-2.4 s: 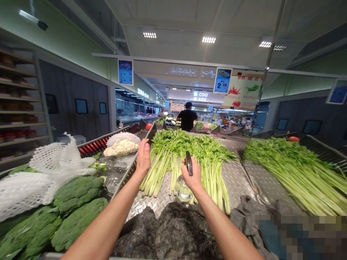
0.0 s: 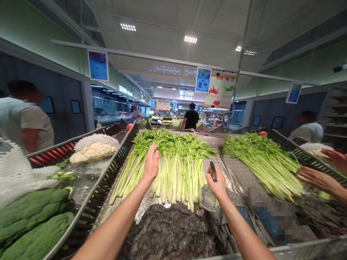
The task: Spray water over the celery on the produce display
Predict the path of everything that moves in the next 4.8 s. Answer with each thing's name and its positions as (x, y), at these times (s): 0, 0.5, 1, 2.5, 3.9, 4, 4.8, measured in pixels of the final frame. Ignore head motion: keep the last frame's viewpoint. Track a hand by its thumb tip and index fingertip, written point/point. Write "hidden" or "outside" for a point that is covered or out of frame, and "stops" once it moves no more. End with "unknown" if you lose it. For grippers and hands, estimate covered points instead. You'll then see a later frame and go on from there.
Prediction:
clear spray bottle with black nozzle: (209, 194) (189, 203) (153, 203) (183, 211) (196, 205) (187, 203) (137, 207)
right hand: (208, 173)/(207, 171) (185, 180)/(185, 180) (152, 180)/(152, 180) (181, 186)/(180, 184) (196, 181)/(196, 182) (186, 180)/(186, 180) (172, 178)/(175, 174)

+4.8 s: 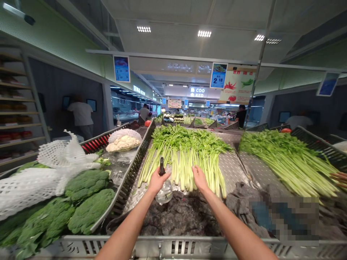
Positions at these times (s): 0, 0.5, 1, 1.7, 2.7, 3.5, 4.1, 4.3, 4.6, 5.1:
clear spray bottle with black nozzle: (164, 188) (158, 186) (154, 183) (155, 177) (161, 177) (165, 179) (164, 180) (164, 182) (166, 182) (173, 185)
left hand: (169, 174)/(166, 170) (164, 169)/(163, 167) (158, 167)/(159, 165) (157, 162)/(158, 161) (164, 161)/(164, 158) (169, 161)/(169, 159) (168, 163)/(168, 159) (169, 164)/(169, 162) (171, 165)/(171, 161) (178, 167)/(177, 164)
right hand: (192, 167)/(193, 165) (192, 167)/(192, 164) (194, 165)/(195, 162) (197, 159)/(197, 156) (200, 158)/(200, 154) (203, 157)/(203, 153) (203, 157)/(203, 153) (202, 158)/(203, 153) (204, 160)/(204, 156) (210, 159)/(209, 154)

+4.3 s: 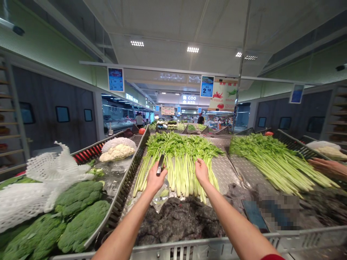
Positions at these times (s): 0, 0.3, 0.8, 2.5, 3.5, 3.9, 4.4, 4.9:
clear spray bottle with black nozzle: (162, 187) (163, 187) (170, 190) (190, 187) (206, 186) (216, 190) (221, 192) (221, 191)
left hand: (165, 169)/(165, 167) (167, 170)/(167, 167) (174, 172)/(173, 169) (191, 168)/(190, 164) (207, 168)/(206, 164) (218, 172)/(217, 168) (223, 174)/(223, 170) (225, 172)/(225, 168)
right hand: (196, 162)/(196, 158) (198, 163)/(198, 160) (203, 162)/(203, 158) outside/(332, 201) (227, 159)/(225, 155) (229, 159)/(228, 155) (231, 159)/(230, 155) (232, 158)/(230, 155)

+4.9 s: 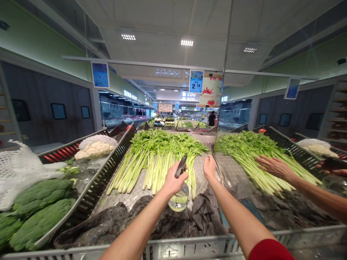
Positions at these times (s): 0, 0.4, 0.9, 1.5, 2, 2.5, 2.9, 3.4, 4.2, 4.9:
clear spray bottle with black nozzle: (178, 194) (175, 193) (159, 192) (148, 189) (134, 192) (118, 198) (122, 193) (135, 191) (167, 196) (200, 208)
left hand: (186, 174)/(188, 169) (180, 174)/(182, 169) (165, 173)/(165, 170) (152, 170)/(153, 167) (140, 171)/(140, 168) (125, 176)/(124, 173) (128, 171)/(128, 169) (140, 170)/(140, 167) (177, 177)/(171, 169) (144, 166)/(143, 162)
right hand: (207, 158)/(208, 154) (207, 158)/(208, 154) (199, 157)/(200, 153) (188, 156)/(190, 151) (183, 156)/(184, 152) (179, 157)/(180, 152) (180, 157)/(182, 152) (182, 161)/(184, 155) (162, 178)/(162, 169) (199, 192)/(199, 186)

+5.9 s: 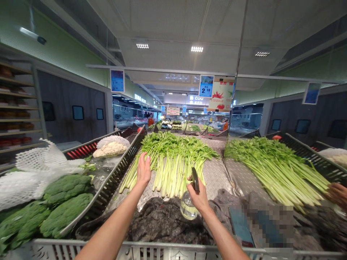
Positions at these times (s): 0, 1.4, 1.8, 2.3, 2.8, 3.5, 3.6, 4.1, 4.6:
clear spray bottle with black nozzle: (190, 201) (161, 208) (170, 188) (176, 184) (190, 186) (211, 189) (212, 189) (204, 185) (194, 182)
left hand: (148, 157)/(147, 152) (132, 153)/(134, 148) (136, 151)/(137, 146) (145, 149)/(146, 145) (157, 150)/(157, 145) (168, 151)/(168, 147) (168, 151)/(168, 147) (163, 150)/(163, 146) (156, 149)/(157, 145)
right hand: (189, 185)/(189, 181) (159, 189)/(158, 184) (169, 171)/(169, 169) (176, 167)/(177, 165) (191, 169)/(190, 167) (212, 173)/(211, 170) (212, 173)/(212, 170) (205, 169)/(204, 166) (194, 167)/(193, 164)

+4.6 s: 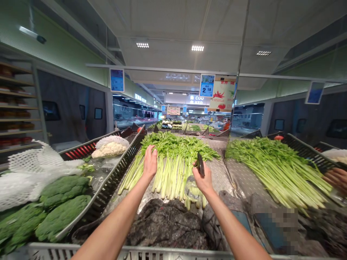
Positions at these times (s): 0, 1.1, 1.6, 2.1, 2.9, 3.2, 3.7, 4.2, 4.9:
clear spray bottle with black nozzle: (194, 184) (171, 184) (159, 188) (146, 206) (162, 214) (174, 210) (198, 216) (212, 215) (205, 198)
left hand: (155, 150)/(156, 146) (136, 148)/(138, 144) (131, 150)/(133, 146) (124, 151)/(128, 146) (136, 159)/(139, 155) (146, 162)/(148, 156) (159, 166)/(160, 160) (167, 165)/(168, 159) (162, 158)/(162, 152)
right hand: (194, 168)/(194, 165) (171, 167)/(170, 164) (158, 171)/(158, 168) (144, 186)/(143, 181) (161, 194)/(159, 189) (174, 190)/(173, 184) (198, 195)/(196, 189) (213, 194)/(212, 187) (206, 180)/(205, 175)

